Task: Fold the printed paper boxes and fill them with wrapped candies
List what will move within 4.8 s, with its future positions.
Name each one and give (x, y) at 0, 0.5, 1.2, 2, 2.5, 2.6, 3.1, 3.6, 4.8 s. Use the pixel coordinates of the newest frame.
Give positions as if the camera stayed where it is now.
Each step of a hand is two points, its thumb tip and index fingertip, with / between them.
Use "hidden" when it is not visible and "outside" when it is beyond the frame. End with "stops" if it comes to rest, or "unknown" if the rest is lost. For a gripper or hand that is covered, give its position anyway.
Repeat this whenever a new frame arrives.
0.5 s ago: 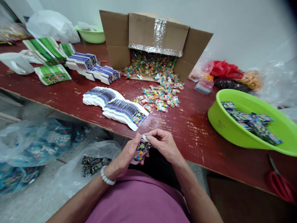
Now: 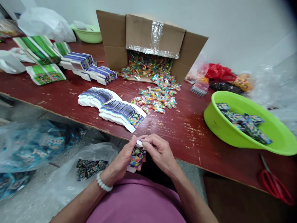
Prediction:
colorful printed paper box: (136, 156) (136, 156) (127, 164) (133, 155) (133, 158) (133, 159) (130, 159) (126, 161) (127, 160)
wrapped candy: (159, 110) (159, 110) (160, 112) (147, 142) (145, 148) (145, 149) (140, 150) (130, 155) hidden
left hand: (137, 137)/(146, 152) (137, 136)/(148, 139) (129, 159)/(127, 154) (135, 159)/(142, 149) (137, 165)/(144, 152) (136, 165)/(144, 152) (131, 169)/(142, 150) (129, 168)/(138, 152) (131, 147)/(138, 147)
right hand: (144, 143)/(141, 146) (141, 145)/(140, 148) (160, 115)/(163, 113) (153, 137)/(152, 134) (151, 142)/(150, 137) (151, 142)/(150, 137) (150, 145)/(151, 139) (139, 149)/(143, 145) (135, 150)/(134, 146)

